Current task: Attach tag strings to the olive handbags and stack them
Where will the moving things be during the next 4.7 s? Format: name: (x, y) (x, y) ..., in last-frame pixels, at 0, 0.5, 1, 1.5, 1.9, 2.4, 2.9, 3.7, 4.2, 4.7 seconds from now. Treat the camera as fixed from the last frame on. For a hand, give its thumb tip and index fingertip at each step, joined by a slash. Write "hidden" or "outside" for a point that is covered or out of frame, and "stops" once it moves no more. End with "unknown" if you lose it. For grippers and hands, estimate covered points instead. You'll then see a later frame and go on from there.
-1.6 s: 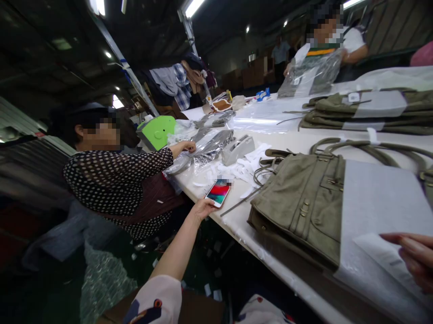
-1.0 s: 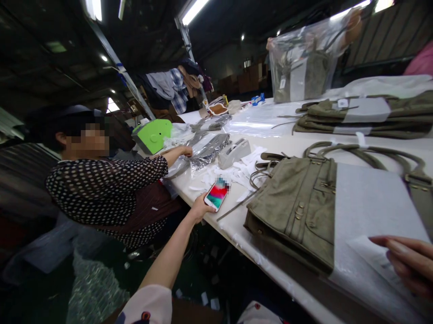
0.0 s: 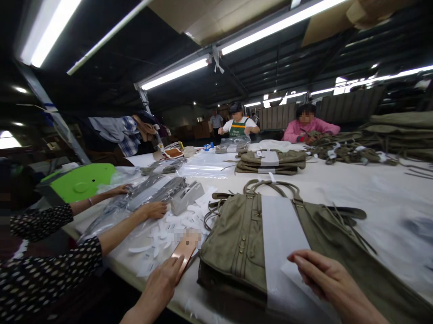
grey barcode tag with string: (298, 277) (309, 253) (290, 212) (287, 215) (285, 217) (256, 211) (254, 209) (250, 206) (255, 205) (255, 202)
right hand: (293, 255)/(287, 265) (285, 213)/(287, 223) (266, 193)/(269, 199) (256, 193)/(256, 198) (267, 199)/(262, 198) (268, 205)/(260, 201) (254, 198)/(250, 199) (254, 202)/(253, 206) (250, 192)/(251, 193) (249, 189)/(251, 191)

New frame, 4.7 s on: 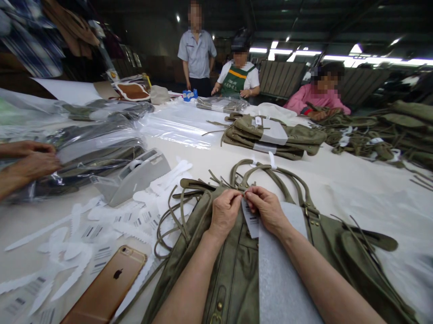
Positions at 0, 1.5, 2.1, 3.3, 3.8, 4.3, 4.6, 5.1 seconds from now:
grey barcode tag with string: (252, 219) (252, 224) (251, 225) (251, 222) (249, 215) (242, 236) hidden hidden
olive handbag with white wrap: (279, 270) (279, 270) (279, 270) (279, 270) (279, 270) (279, 270) (247, 269) (239, 259)
left hand: (239, 197)/(243, 198) (235, 202)/(240, 207) (237, 204)/(240, 208) (238, 204)/(241, 207) (239, 202)/(240, 200) (255, 222)/(250, 204) (241, 231)/(245, 214) (238, 229)/(242, 211)
right hand: (247, 193)/(247, 194) (244, 198)/(244, 203) (244, 199)/(243, 204) (243, 200)/(244, 205) (245, 222)/(248, 210) (217, 273)/(216, 266) outside outside

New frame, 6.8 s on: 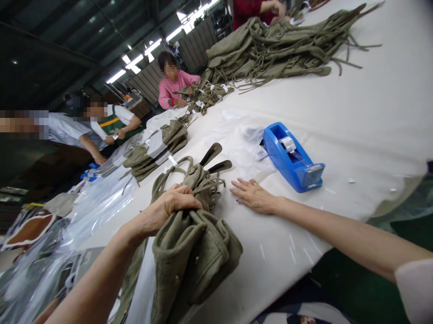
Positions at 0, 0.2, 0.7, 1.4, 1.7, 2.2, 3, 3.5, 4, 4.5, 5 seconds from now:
white barcode tag with string: (243, 198) (247, 189) (247, 189) (250, 197) (251, 219) (213, 229) (200, 267) hidden hidden hidden (150, 230)
olive handbag with white wrap: (171, 257) (175, 256) (175, 257) (174, 259) (176, 272) stops
right hand: (238, 198)/(231, 190) (255, 180)/(245, 176) (256, 178)/(253, 179) (252, 178)/(252, 180) (235, 185)/(236, 188) (198, 204)/(195, 211) (164, 221)/(174, 222) (156, 268)/(184, 259) (167, 279)/(182, 263) (112, 289)/(145, 266) (122, 229)/(132, 230)

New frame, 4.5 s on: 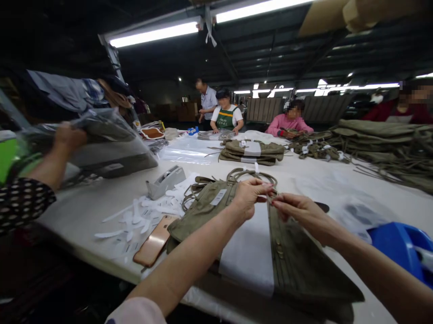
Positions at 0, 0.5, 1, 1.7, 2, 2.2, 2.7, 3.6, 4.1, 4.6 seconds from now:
white barcode tag with string: hidden (255, 195) (257, 192) (253, 194) (250, 194) (250, 194) (243, 192) (242, 194) (237, 190) (235, 181)
left hand: (276, 186)/(267, 188) (232, 177)/(231, 176) (228, 182)/(230, 180) (227, 181)/(230, 178) (228, 180)/(230, 177) (228, 180)/(230, 177) (223, 177)/(223, 174) (223, 180)/(225, 177) stops
right hand: (273, 203)/(274, 210) (238, 178)/(241, 183) (238, 180)/(240, 183) (234, 180)/(235, 183) (231, 180)/(234, 184) (231, 180)/(233, 184) (229, 179)/(228, 181) (226, 177)/(225, 181) (227, 179)/(227, 181) (230, 179)/(231, 179)

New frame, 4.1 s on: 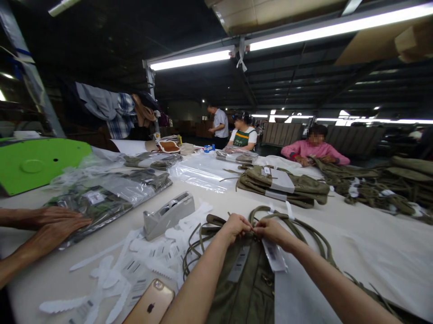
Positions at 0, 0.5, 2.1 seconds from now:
white barcode tag with string: (274, 256) (272, 242) (252, 236)
left hand: (250, 230)/(252, 228) (252, 234)/(251, 231) (253, 239)/(248, 239)
right hand: (255, 230)/(255, 234) (264, 235)/(264, 234) (264, 235)/(258, 229)

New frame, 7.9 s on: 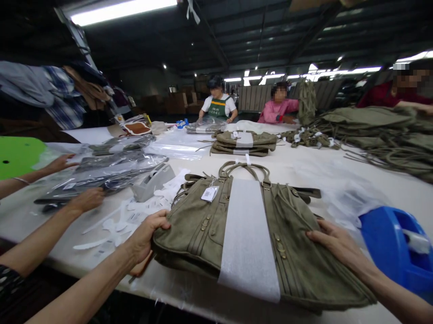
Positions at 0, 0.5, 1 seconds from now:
white barcode tag with string: (210, 193) (212, 139) hidden
olive handbag with white wrap: (249, 236) (254, 180) (247, 118)
left hand: (171, 227)/(175, 219) (159, 164)/(156, 151) (209, 117)/(204, 118)
right hand: (306, 229)/(304, 224) (335, 169)/(334, 156) (286, 101)/(291, 102)

